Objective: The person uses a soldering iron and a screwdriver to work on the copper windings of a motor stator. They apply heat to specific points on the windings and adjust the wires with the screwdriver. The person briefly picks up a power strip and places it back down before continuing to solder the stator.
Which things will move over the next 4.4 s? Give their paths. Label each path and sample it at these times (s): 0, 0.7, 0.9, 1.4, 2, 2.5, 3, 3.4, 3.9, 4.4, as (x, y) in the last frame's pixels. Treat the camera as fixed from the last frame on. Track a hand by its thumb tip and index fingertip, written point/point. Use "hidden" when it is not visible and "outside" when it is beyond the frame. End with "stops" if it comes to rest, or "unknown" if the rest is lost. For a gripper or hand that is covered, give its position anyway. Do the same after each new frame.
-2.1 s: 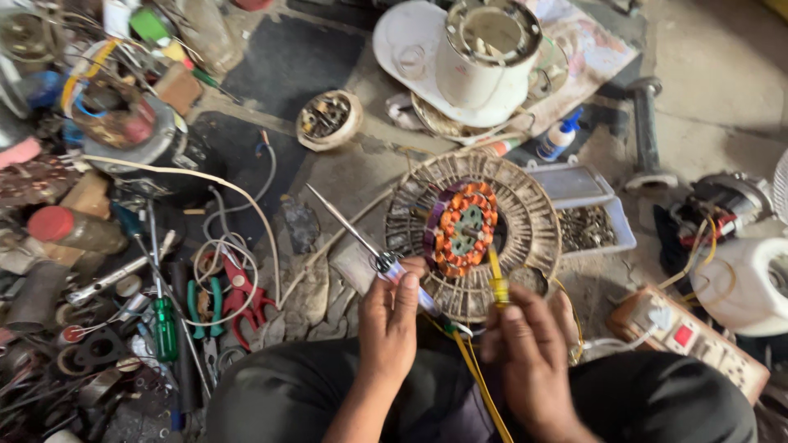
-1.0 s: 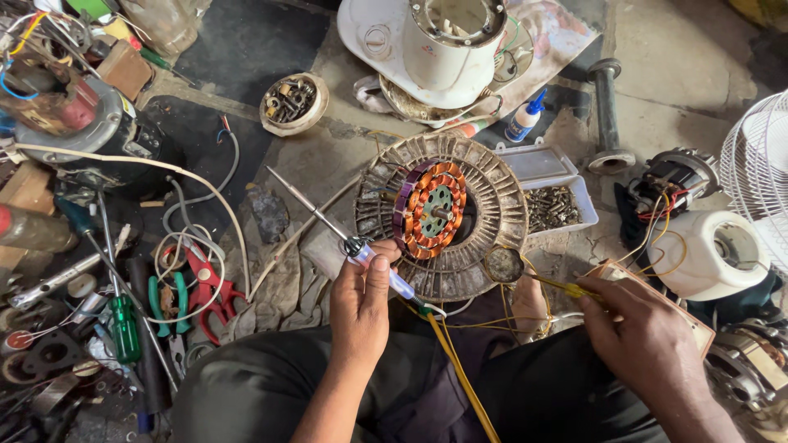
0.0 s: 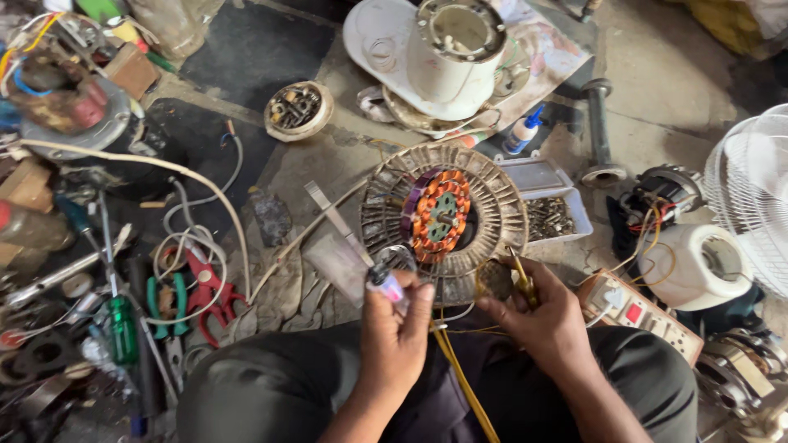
soldering iron: (379, 277) (366, 261) (362, 259) (357, 258) (354, 270) (357, 257) (341, 244) (346, 222) (354, 215) (355, 215)
yellow screwdriver: (523, 278) (480, 303) (482, 302) (488, 298) (488, 252) (479, 229) (459, 246) (452, 253) (442, 255) (443, 260)
small round metal tin: (495, 281) (412, 273) stops
left hand: (425, 292)/(413, 282) (404, 275)/(394, 277) (400, 272)/(392, 275) (396, 270)/(390, 274) (387, 285)/(381, 285) (390, 271)/(377, 273) (385, 251)/(368, 262) (392, 232)/(378, 245) (399, 228)/(384, 236) (399, 228)/(383, 235)
right hand: (481, 307)/(506, 264) (480, 316)/(483, 277) (479, 314)/(484, 276) (502, 307)/(491, 311) (500, 265)/(482, 267) (462, 212)/(464, 195) (443, 234)/(444, 215) (433, 239)/(439, 222) (424, 241)/(429, 229) (428, 243)/(430, 231)

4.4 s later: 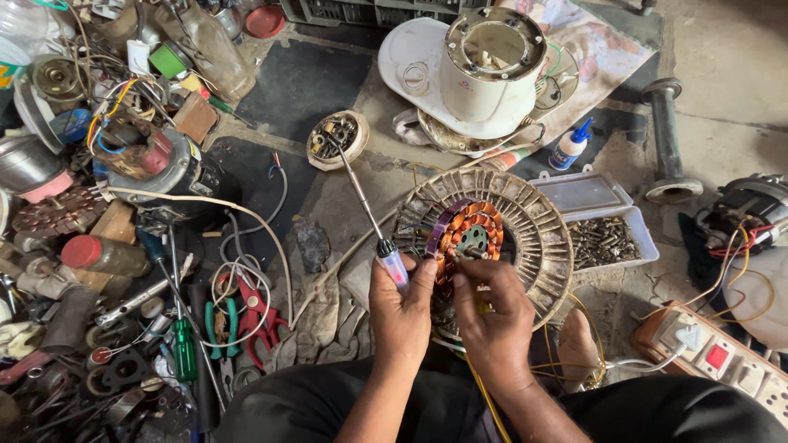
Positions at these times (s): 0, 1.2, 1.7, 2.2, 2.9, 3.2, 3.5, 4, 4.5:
yellow screwdriver: (478, 295) (458, 269) (459, 264) (457, 265) (456, 270) (457, 282) (460, 285) (472, 282) (477, 282)

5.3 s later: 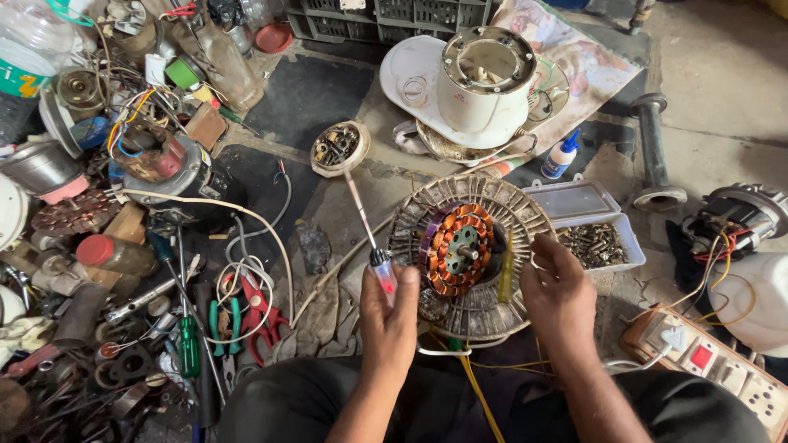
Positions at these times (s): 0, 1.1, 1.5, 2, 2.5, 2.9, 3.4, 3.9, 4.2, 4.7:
soldering iron: (379, 258) (647, 222) (662, 218) (626, 251) (605, 292) (595, 298) (577, 303) (565, 303) (554, 309) (557, 308)
yellow screwdriver: (506, 271) (506, 271) (512, 264) (382, 208) (370, 198) (381, 201) stops
left hand: (410, 272)/(408, 281) (509, 293)/(513, 260) (490, 282)/(480, 263) (358, 200)/(357, 200) (388, 181)/(369, 192) (403, 188)/(380, 199) (395, 187)/(373, 198) (406, 191)/(380, 203) stops
right hand: (527, 266)/(538, 241) (638, 263)/(626, 257) (650, 262)/(634, 259) (638, 287)/(612, 289) (623, 325)/(609, 316) (613, 331)/(602, 318) (596, 337)/(594, 324) (596, 336)/(587, 324) stops

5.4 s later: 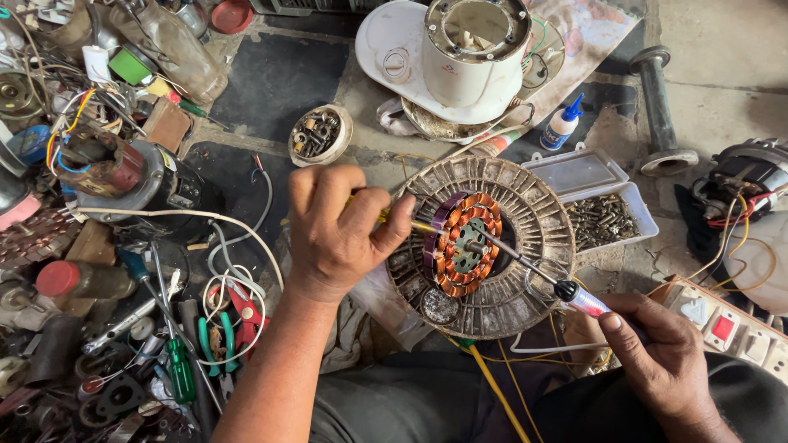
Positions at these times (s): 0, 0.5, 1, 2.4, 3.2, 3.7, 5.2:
soldering iron: (565, 290) (603, 249) (598, 253) (552, 293) (547, 294) stops
yellow screwdriver: (384, 217) (411, 273) (443, 304) (376, 191) (383, 209) stops
left hand: (408, 197)/(378, 205) (459, 257)/(406, 230) (443, 238)/(427, 229) (352, 178)/(355, 159) (365, 196)/(369, 181) stops
right hand: (609, 318)/(598, 310) (638, 289)/(619, 285) (636, 294)/(613, 290) (592, 318)/(579, 309) (586, 323)/(580, 311) (581, 322)/(570, 311) (586, 324)/(573, 313)

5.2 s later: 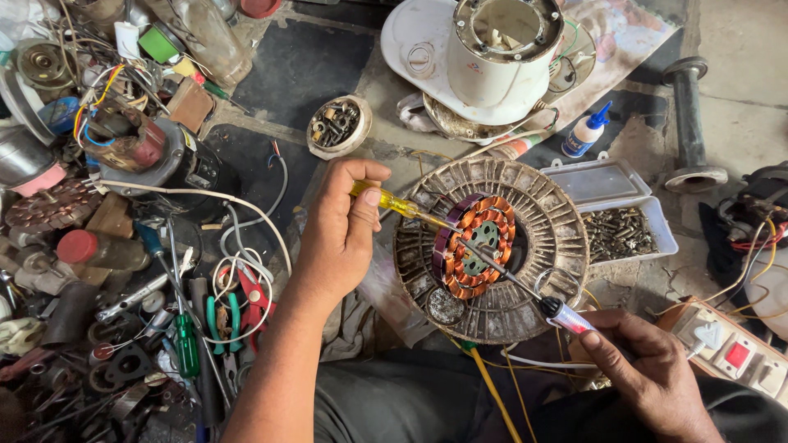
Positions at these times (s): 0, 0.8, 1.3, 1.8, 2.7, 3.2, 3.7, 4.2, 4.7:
soldering iron: (550, 308) (554, 306) (551, 308) (553, 310) (536, 320) (535, 322) (548, 323) (538, 323) (526, 332)
yellow screwdriver: (394, 202) (393, 203) (394, 204) (393, 204) (392, 217) (405, 227) stops
left hand: (378, 188)/(383, 174) (376, 189)/(382, 176) (375, 190)/(383, 176) (374, 188)/(383, 179) (395, 225)/(388, 197) (407, 234)/(398, 215) (414, 239)/(402, 218) stops
right hand: (592, 339)/(579, 327) (593, 340)/(581, 326) (592, 347)/(583, 321) (587, 351)/(594, 317) (562, 364)/(578, 335) (560, 368)/(578, 339) (573, 366)/(590, 339) (563, 367)/(577, 339) (544, 374)/(562, 350)

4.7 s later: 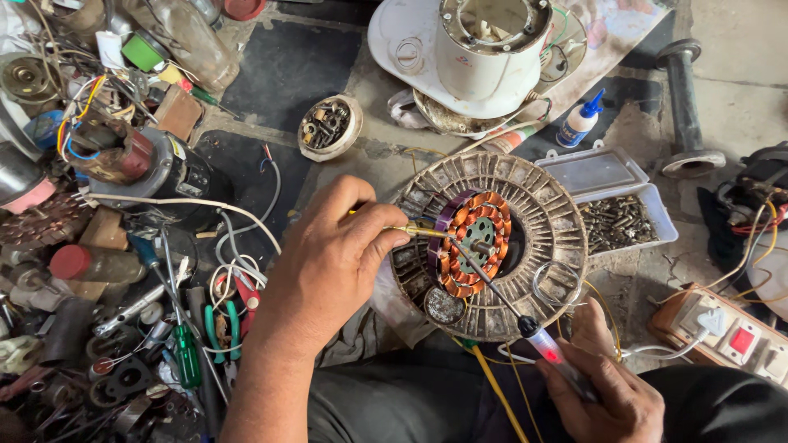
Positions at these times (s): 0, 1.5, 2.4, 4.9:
left hand: (407, 236)/(394, 219) (404, 233)/(390, 218) (401, 235)/(387, 221) (521, 98)/(500, 63)
right hand: (548, 369)/(566, 343) (548, 369)/(566, 343) (557, 366)/(576, 340) (632, 294)/(617, 274)

